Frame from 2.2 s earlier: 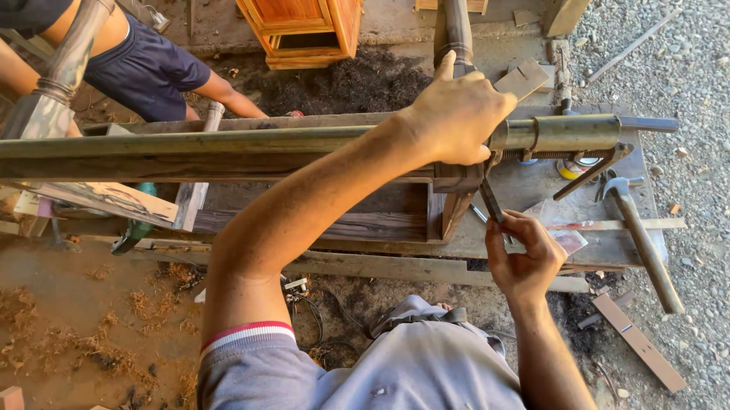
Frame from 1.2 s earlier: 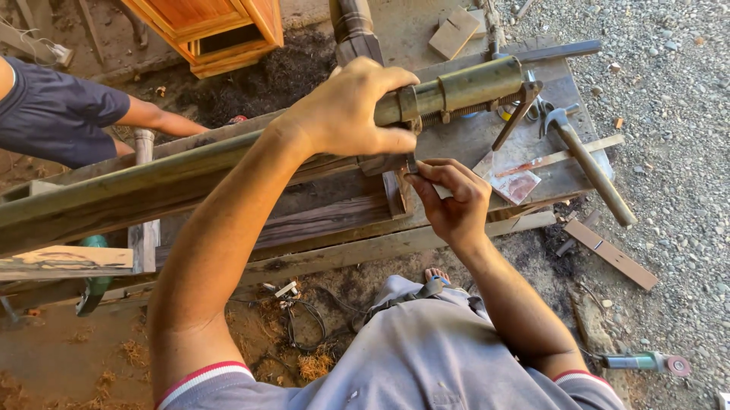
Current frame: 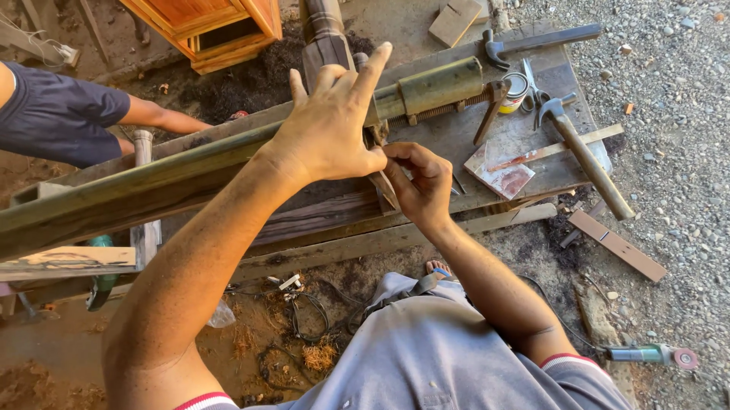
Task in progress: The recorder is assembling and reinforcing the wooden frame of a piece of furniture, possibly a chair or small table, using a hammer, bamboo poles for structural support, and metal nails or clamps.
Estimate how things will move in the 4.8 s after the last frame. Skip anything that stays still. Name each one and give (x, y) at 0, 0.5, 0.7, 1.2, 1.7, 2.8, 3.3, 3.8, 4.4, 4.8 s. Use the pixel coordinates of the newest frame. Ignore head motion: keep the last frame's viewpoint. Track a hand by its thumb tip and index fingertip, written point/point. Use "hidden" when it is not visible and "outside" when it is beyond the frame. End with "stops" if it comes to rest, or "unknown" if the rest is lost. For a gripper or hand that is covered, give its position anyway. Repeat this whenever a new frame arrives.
long metal pipe clamp with crank handle: (205, 158) (220, 152) (219, 152) (209, 156) (209, 162) (194, 169) (208, 164) (175, 164) (183, 174) (185, 177)
left hand: (375, 161)/(382, 42) (376, 157)/(384, 80) (377, 153)/(379, 82) (371, 148)/(371, 80) (368, 148)/(362, 94) (369, 148)/(361, 68) (373, 152)/(362, 99) (385, 134)/(380, 69) (370, 153)/(361, 92) (392, 111)/(375, 101)
right hand: (382, 159)/(384, 152) (406, 165)/(418, 146) (491, 146)/(534, 119) (528, 220)/(546, 158) (549, 227)/(546, 202) (381, 130)/(369, 98) (467, 80)/(458, 21) unknown

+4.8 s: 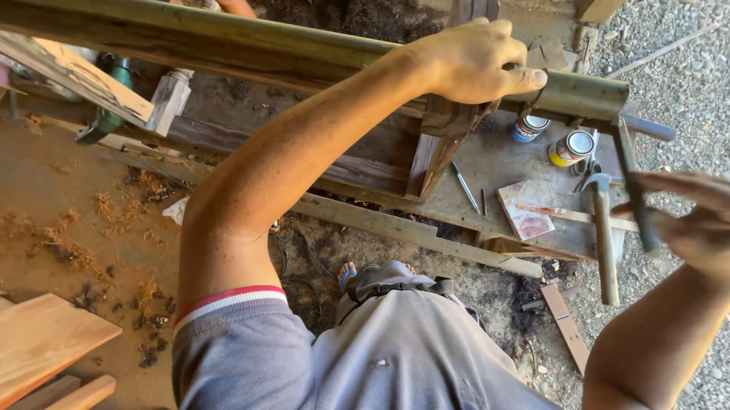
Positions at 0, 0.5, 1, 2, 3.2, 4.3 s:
long metal pipe clamp with crank handle: (291, 43) (292, 41) (250, 34) (259, 44) (253, 42) (352, 10)
left hand: (534, 87)/(511, 72) (525, 87)/(523, 64) (408, 126)/(386, 28) (411, 135)/(383, 45) (407, 131)/(383, 47) (424, 102)/(381, 46)
right hand: (622, 207)/(636, 173) (729, 60)/(694, 65) (703, 76)/outside (652, 34)/outside (650, 99)/(608, 61) (616, 151)/(634, 138)

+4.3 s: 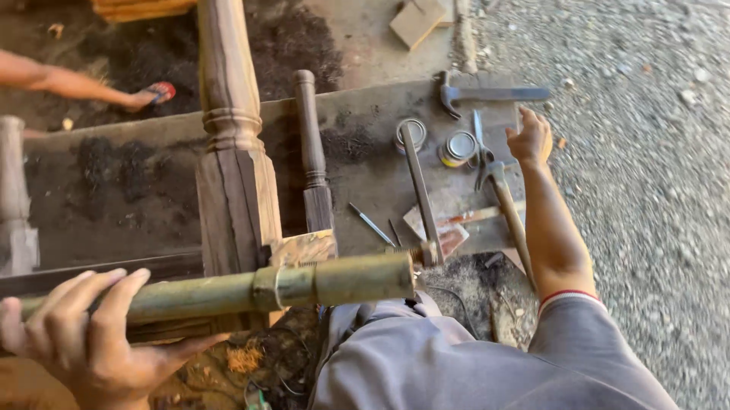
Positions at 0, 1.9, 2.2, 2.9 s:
long metal pipe clamp with crank handle: (46, 310) (72, 271) stops
claw hammer with wooden handle: (512, 222) hidden (155, 227) (178, 186)
left hand: (222, 328)/(137, 282) (208, 395)/(84, 363) (199, 394)/(81, 367) (187, 397)/(73, 367)

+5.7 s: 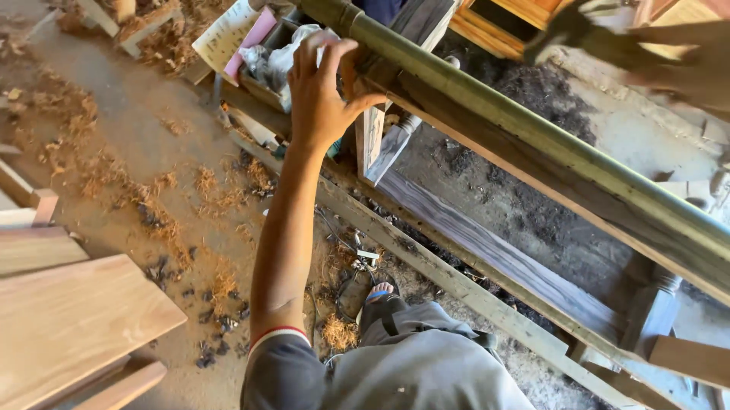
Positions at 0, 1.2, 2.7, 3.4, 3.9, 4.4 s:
claw hammer with wooden handle: hidden (544, 70) (589, 62) (583, 69) (580, 69) (622, 153)
left hand: (384, 98)/(352, 47) (400, 114)/(400, 27) (408, 111)/(411, 28) (409, 115)/(409, 31) (401, 120)/(412, 30) (409, 110)/(404, 17)

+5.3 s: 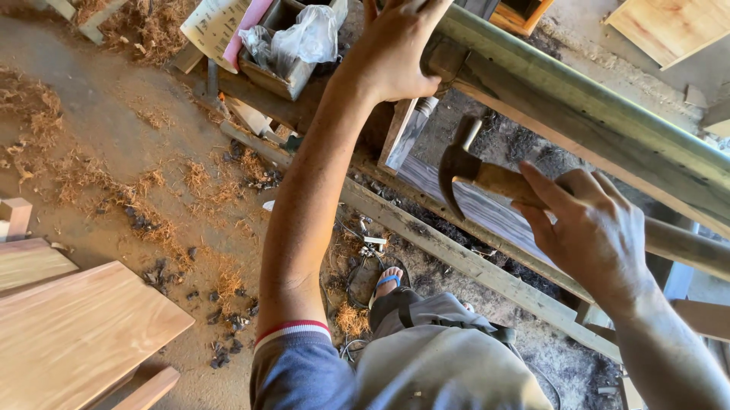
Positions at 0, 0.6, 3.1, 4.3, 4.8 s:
claw hammer with wooden handle: (576, 210) (578, 207) outside outside outside
left hand: (437, 75)/outside (444, 92)/outside (533, 186)/(479, 150) (533, 170)/(470, 139) (463, 147)/(434, 127)
right hand: (516, 209)/(523, 169) (505, 200)/(509, 164) outside (708, 56)/(710, 8) unknown

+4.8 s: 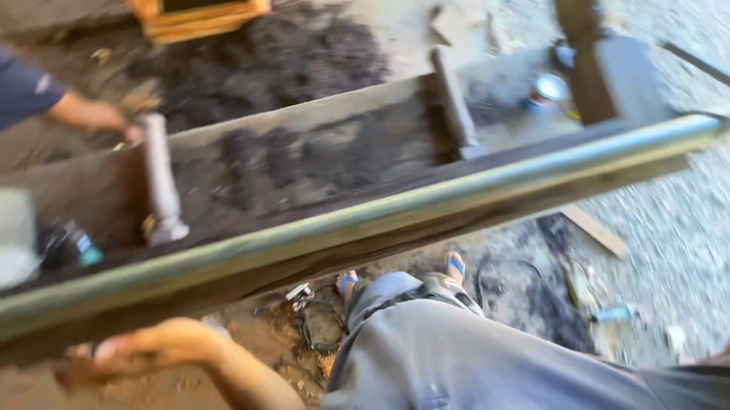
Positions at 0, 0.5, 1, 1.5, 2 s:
long metal pipe clamp with crank handle: (325, 230) (325, 230) (325, 230) (354, 187) (367, 191)
claw hammer with wooden handle: (516, 133) outside (579, 187) (626, 200) (626, 200)
left hand: (102, 354)/(74, 347) (348, 296)/(280, 293) (570, 226)/(544, 205) (534, 216)/(528, 140) (569, 205)/(519, 143)

